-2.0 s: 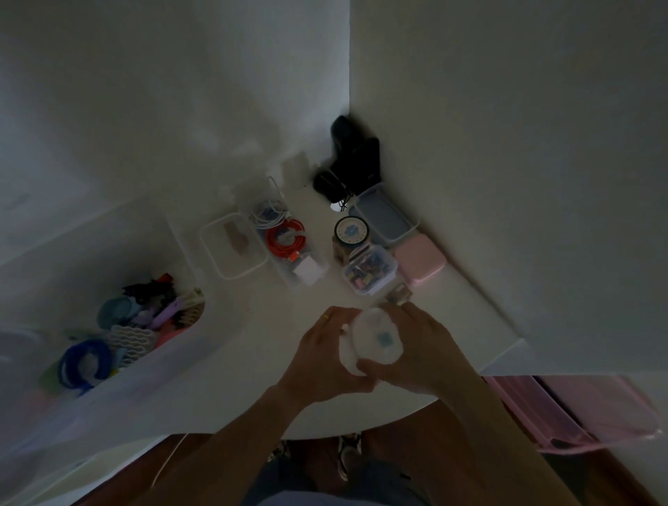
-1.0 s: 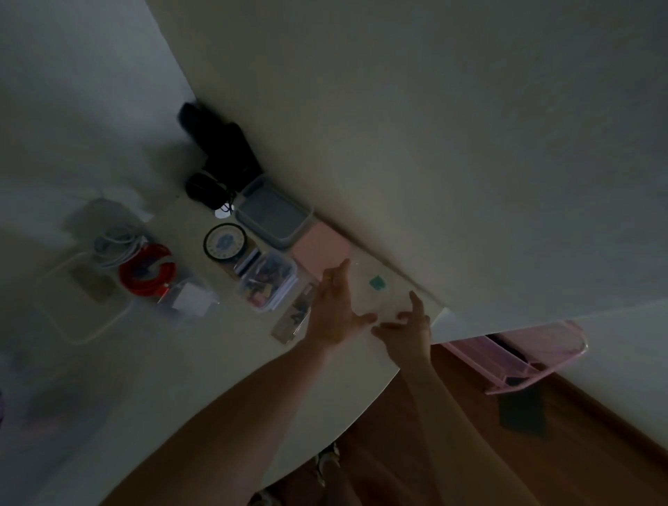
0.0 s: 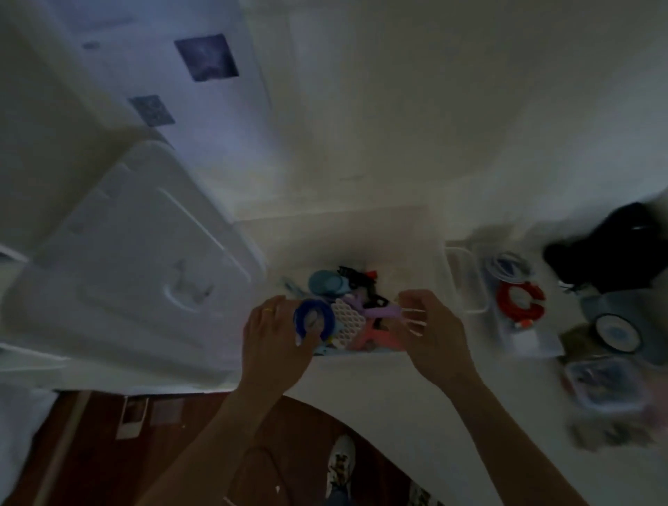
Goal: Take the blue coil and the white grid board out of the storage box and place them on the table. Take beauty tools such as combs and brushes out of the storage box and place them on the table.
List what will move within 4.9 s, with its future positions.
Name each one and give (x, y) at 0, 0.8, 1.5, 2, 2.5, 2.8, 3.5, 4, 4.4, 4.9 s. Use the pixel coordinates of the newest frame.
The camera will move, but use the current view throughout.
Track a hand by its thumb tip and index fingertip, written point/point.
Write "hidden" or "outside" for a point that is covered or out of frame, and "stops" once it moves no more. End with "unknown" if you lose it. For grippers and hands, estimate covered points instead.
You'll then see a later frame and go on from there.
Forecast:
blue coiled cable: (314, 320) (305, 323) (362, 282) (483, 431) (549, 416) (647, 440) (526, 323) stops
white grid board: (347, 322) (337, 314) (470, 316) (506, 412) (530, 386) stops
clear zip bag with purple brush: hidden hidden hidden (292, 327) (292, 327) (292, 327) (292, 327) (295, 326) (297, 326) (310, 309)
left hand: (314, 330)/(297, 309) (297, 308)/(295, 301) (349, 270)/(341, 265) (474, 417)/(467, 410) (542, 405)/(534, 401) (634, 417)/(635, 424) (513, 331)/(511, 330) (333, 312)/(317, 284) (286, 351)/(276, 299) (287, 313)/(276, 296)
right hand: (393, 325)/(400, 301) (327, 327)/(340, 300) (487, 315)/(484, 308) (530, 421)/(533, 425) (590, 422)/(586, 425) outside (544, 352)/(546, 350) (380, 316)/(384, 298) (304, 317)/(317, 310) (329, 302)/(325, 302)

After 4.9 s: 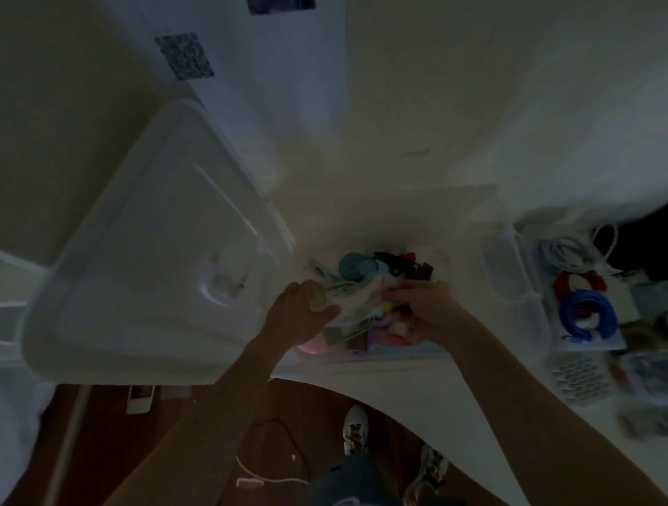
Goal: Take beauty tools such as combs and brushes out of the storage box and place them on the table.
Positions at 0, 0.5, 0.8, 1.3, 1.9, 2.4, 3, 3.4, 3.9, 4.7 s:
clear zip bag with purple brush: (357, 300) (495, 337) (521, 416) (482, 391) stops
green mini dustpan with brush: (332, 303) (332, 303) (332, 303) (332, 303) (366, 293) (353, 296) (483, 236) (603, 439) (564, 448) (582, 472)
purple lint roller: (400, 306) (400, 306) (400, 306) (400, 306) (400, 306) (392, 306) (566, 281) outside (639, 462) (628, 456)
red lint roller: (416, 326) (416, 326) (416, 326) (416, 326) (416, 326) (400, 330) (561, 335) outside outside (653, 500)
left hand: (338, 308)/(319, 287) (478, 354)/(473, 337) (496, 403)/(500, 412) (470, 397)/(453, 389) (383, 327)/(361, 290) (354, 311)/(360, 287) (487, 289)/(536, 237) (628, 501)/outside (572, 500)/(587, 478) (570, 490)/(586, 460)
right hand: (387, 296)/(382, 297) (615, 346)/(588, 310) (607, 435)/(604, 439) (568, 409)/(574, 396) (417, 329)/(428, 304) (406, 331)/(414, 306) (596, 346)/(602, 339) outside outside outside

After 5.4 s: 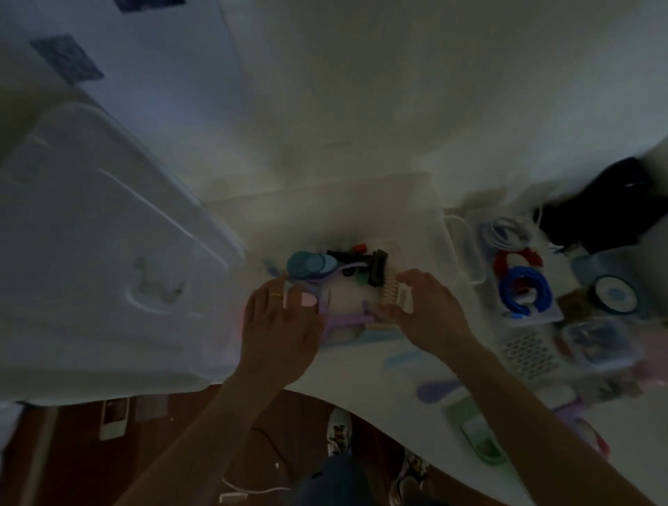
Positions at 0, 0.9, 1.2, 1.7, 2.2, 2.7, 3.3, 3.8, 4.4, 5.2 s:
purple spoon-shaped brush: (339, 270) (319, 272) (306, 302) (341, 309) (420, 303) (433, 394) hidden hidden (433, 390) (433, 390)
blue and teal spoon-shaped brushes: (284, 278) (284, 278) (284, 278) (284, 278) (284, 278) (284, 278) (286, 286) (297, 287) (340, 261) (438, 371)
left hand: (312, 316)/(301, 294) (298, 310)/(288, 302) (285, 293)/(281, 286) (292, 292)/(288, 277) (294, 308)/(298, 299) (355, 339)/(351, 336) (269, 281)/(279, 269) (282, 290)/(277, 280) (311, 273)/(318, 273) (421, 385)/(420, 363)
right hand: (385, 304)/(398, 281) (342, 283)/(345, 276) (329, 316)/(331, 304) (355, 310)/(349, 299) (436, 306)/(423, 296) (439, 383)/(436, 379) (331, 299)/(326, 289) (335, 312)/(335, 298) (362, 276)/(387, 237) (458, 382)/(460, 353)

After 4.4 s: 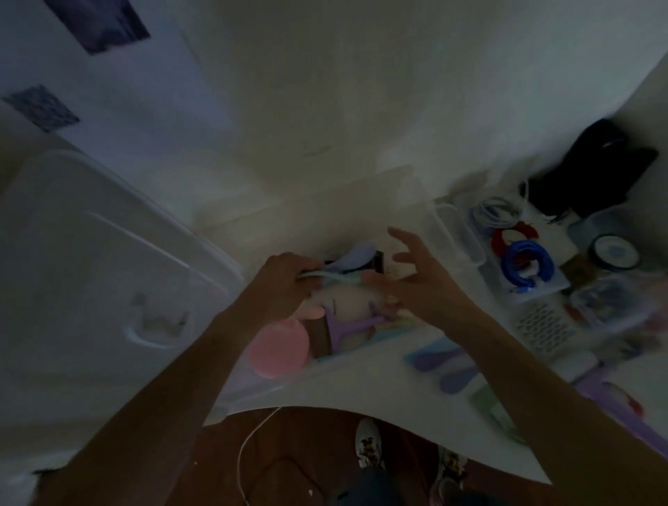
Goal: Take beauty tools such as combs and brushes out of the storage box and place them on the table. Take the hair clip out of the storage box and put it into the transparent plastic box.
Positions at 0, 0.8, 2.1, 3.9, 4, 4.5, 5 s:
blue and teal spoon-shaped brushes: (342, 266) (462, 361) (447, 366) stops
bunch of black and beige hair clips: (372, 269) (372, 269) (365, 271) (389, 285) (387, 282) (368, 262) (345, 240)
left hand: (315, 281)/(323, 280) (447, 378)/(441, 356) (326, 304)/(326, 271) (378, 295)/(382, 301) (374, 293)/(376, 302) (354, 263)/(356, 262) (331, 246)/(326, 229)
right hand: (367, 274)/(385, 232) (483, 368)/(479, 338) (367, 282)/(365, 258) (384, 290)/(394, 285) (386, 287)/(397, 284) (362, 255)/(364, 258) (332, 228)/(323, 229)

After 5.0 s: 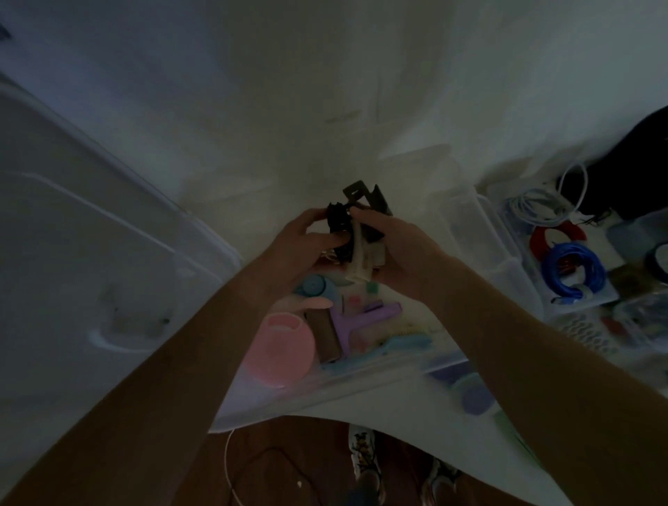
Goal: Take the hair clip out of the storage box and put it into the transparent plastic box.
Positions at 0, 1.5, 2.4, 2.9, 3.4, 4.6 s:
bunch of black and beige hair clips: (360, 230) outside outside outside outside hidden
clear rectangular plastic box: (475, 232) (475, 232) (478, 230) (488, 245) (534, 263) (666, 227)
clear rectangular lid with white rim: (475, 231) (475, 231) (490, 227) (510, 242) (578, 261) hidden
left hand: (349, 237)/(342, 215) outside (506, 262)/(493, 275) (518, 278)/(510, 279) (582, 307)/(571, 307) outside
right hand: (353, 215)/(340, 215) outside outside outside outside unknown

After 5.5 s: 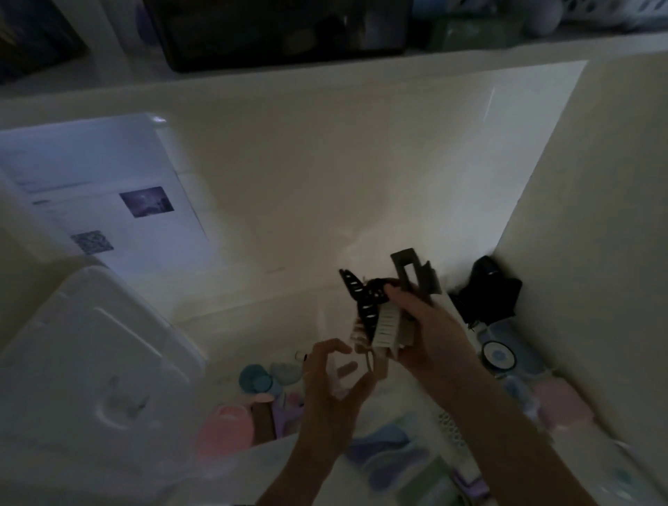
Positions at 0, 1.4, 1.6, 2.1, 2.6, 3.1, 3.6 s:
bunch of black and beige hair clips: (386, 310) (368, 350) (369, 349) (357, 356) (357, 361) (355, 363) (366, 354)
clear rectangular plastic box: (353, 349) (356, 360) (361, 363) (354, 367) (357, 375) (353, 379) (353, 379)
left hand: (377, 370)/(354, 349) (374, 393)/(348, 340) (379, 396)/(346, 341) (373, 400)/(339, 346) (381, 407)/(341, 348) (374, 411)/(329, 347) (370, 412)/(327, 345)
right hand: (389, 295)/(376, 285) (384, 330)/(395, 310) (388, 323)/(377, 311) (376, 369)/(375, 350) (352, 352)/(357, 347) (365, 350)/(349, 347) (393, 310)/(385, 306)

